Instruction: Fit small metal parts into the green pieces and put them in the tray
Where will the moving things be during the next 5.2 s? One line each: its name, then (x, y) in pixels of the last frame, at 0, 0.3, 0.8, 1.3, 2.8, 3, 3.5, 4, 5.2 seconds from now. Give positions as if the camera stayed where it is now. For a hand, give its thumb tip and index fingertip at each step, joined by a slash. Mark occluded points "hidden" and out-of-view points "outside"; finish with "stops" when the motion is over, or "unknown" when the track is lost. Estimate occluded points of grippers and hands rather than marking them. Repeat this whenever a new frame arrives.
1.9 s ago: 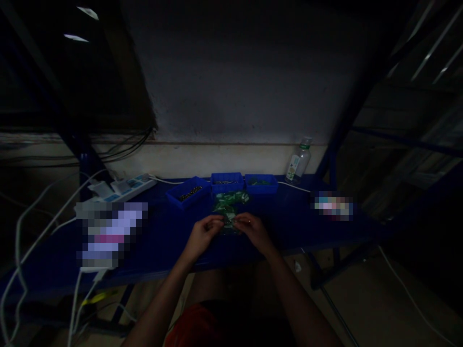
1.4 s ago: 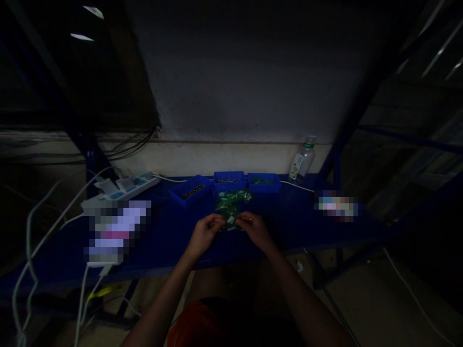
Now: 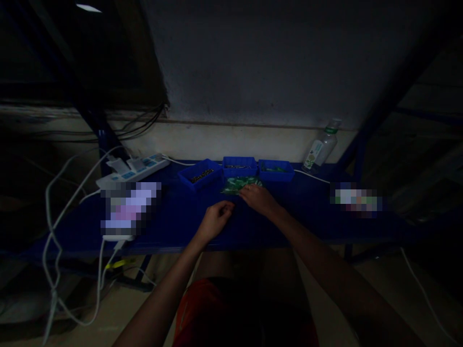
small clear bag of green pieces: hidden (244, 186) (238, 205) (240, 206) (239, 205) (238, 203) (240, 208) (240, 213) (240, 203)
right hand: (241, 196)/(240, 196) (244, 187)/(241, 188) (244, 211)/(244, 211) (246, 209)/(247, 211) (248, 207)/(247, 210) (253, 202)/(245, 204) (248, 209)/(249, 206) (242, 216)/(236, 209) (246, 209)/(246, 197)

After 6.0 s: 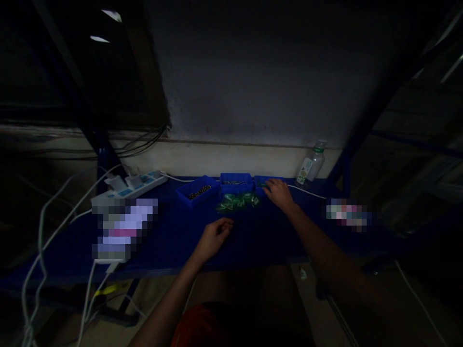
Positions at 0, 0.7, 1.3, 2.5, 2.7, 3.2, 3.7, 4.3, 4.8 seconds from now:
small clear bag of green pieces: hidden (254, 197) (237, 221) (238, 222) (238, 222) (237, 219) (241, 222) (236, 222) (236, 219)
left hand: (231, 228)/(235, 224) (231, 227)/(236, 224) (232, 225)/(233, 227) (230, 223)/(233, 228) (228, 222)/(233, 220) (230, 223)/(232, 223) (233, 225)/(236, 219) (230, 223)/(232, 223) (231, 224)/(228, 210)
right hand: (265, 188)/(265, 184) (258, 197)/(257, 198) (244, 223)/(242, 217) (241, 225)/(240, 220) (247, 219)/(241, 222) (244, 224)/(248, 215) (242, 226)/(240, 222) (244, 223)/(240, 223) (241, 225)/(241, 212)

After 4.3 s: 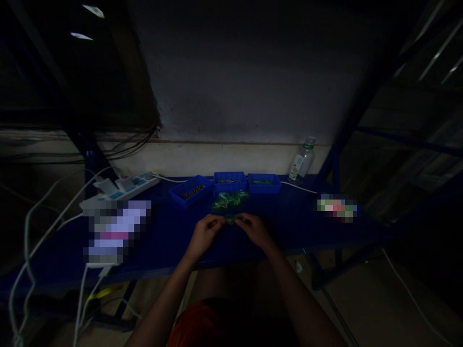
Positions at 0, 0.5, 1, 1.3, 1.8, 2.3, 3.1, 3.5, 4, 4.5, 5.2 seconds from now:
small clear bag of green pieces: (230, 220) (230, 217) (260, 181) (260, 182) (260, 182) hidden hidden hidden hidden hidden hidden
small clear bag of green pieces: hidden hidden hidden hidden (232, 204) (230, 210) (231, 217) stops
left hand: (224, 222)/(226, 221) (225, 223)/(222, 209) (225, 226)/(230, 223) (225, 226)/(230, 224) (226, 227)/(231, 225) (226, 223)/(226, 215) (226, 224)/(225, 216) (228, 225)/(226, 222) (228, 224)/(223, 231) (225, 221)/(226, 231) (221, 219)/(225, 217)
right hand: (238, 221)/(235, 221) (235, 223)/(235, 211) (265, 181)/(265, 181) (257, 188)/(262, 184) (233, 208)/(231, 200) (239, 206)/(235, 211) (232, 226)/(233, 209) (236, 219)/(234, 212) (238, 218)/(237, 216) (239, 217)/(239, 220) (240, 215)/(236, 218)

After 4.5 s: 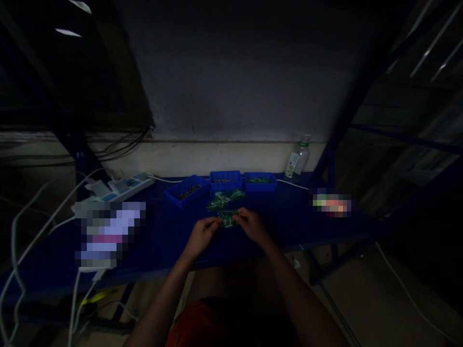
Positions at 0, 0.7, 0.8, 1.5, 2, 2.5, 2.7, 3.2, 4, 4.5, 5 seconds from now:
small clear bag of green pieces: (228, 219) (226, 217) (226, 217) (232, 219) (227, 218) (225, 218) (225, 216) (225, 220) (225, 217) (226, 217) (242, 196)
left hand: (221, 221)/(222, 230) (217, 219)/(221, 217) (219, 220)/(220, 214) (225, 225)/(230, 222) (222, 222)/(222, 223) (216, 218)/(219, 218) (219, 220)/(218, 214) (221, 223)/(222, 222) (220, 221)/(220, 220) (217, 223)/(218, 215) (216, 221)/(216, 213)
right hand: (235, 217)/(235, 220) (236, 215)/(233, 217) (234, 218)/(233, 217) (230, 225)/(229, 220) (234, 220)/(235, 222) (238, 213)/(230, 216) (234, 220)/(232, 214) (229, 224)/(230, 219) (233, 218)/(230, 216) (233, 219)/(233, 207) (248, 194)/(249, 194)

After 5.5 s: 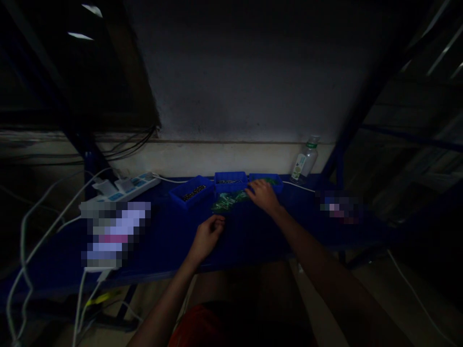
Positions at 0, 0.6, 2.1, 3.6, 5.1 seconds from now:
small clear bag of green pieces: (256, 190) (266, 181) hidden hidden hidden
small clear bag of green pieces: hidden (230, 197) (230, 220) (231, 222) (262, 179)
right hand: (247, 191)/(249, 186) (234, 199)/(233, 199) (237, 223)/(237, 222) (239, 222)/(238, 220) (264, 182)/(263, 180)

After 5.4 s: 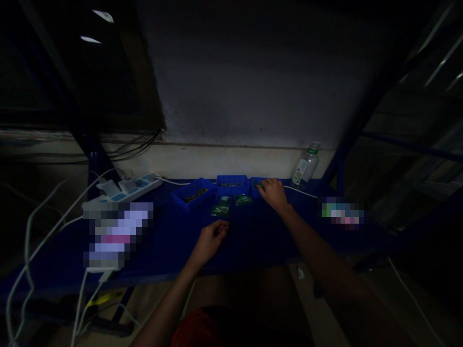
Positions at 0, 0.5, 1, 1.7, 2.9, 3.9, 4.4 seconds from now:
small clear bag of green pieces: (244, 201) (243, 202) (236, 226) (236, 229) (234, 225) (241, 230) (237, 228)
left hand: (227, 230)/(230, 226) (227, 231)/(232, 231) (231, 229)/(231, 227) (232, 231)/(229, 236) (225, 225)/(230, 223) (233, 233)/(237, 232) (229, 228)/(229, 232)
right hand: (257, 189)/(258, 187) (246, 205)/(243, 200) (240, 222)/(237, 219) (242, 228)/(240, 224) (248, 217)/(240, 223) (236, 236)/(234, 231) (240, 228)/(241, 232)

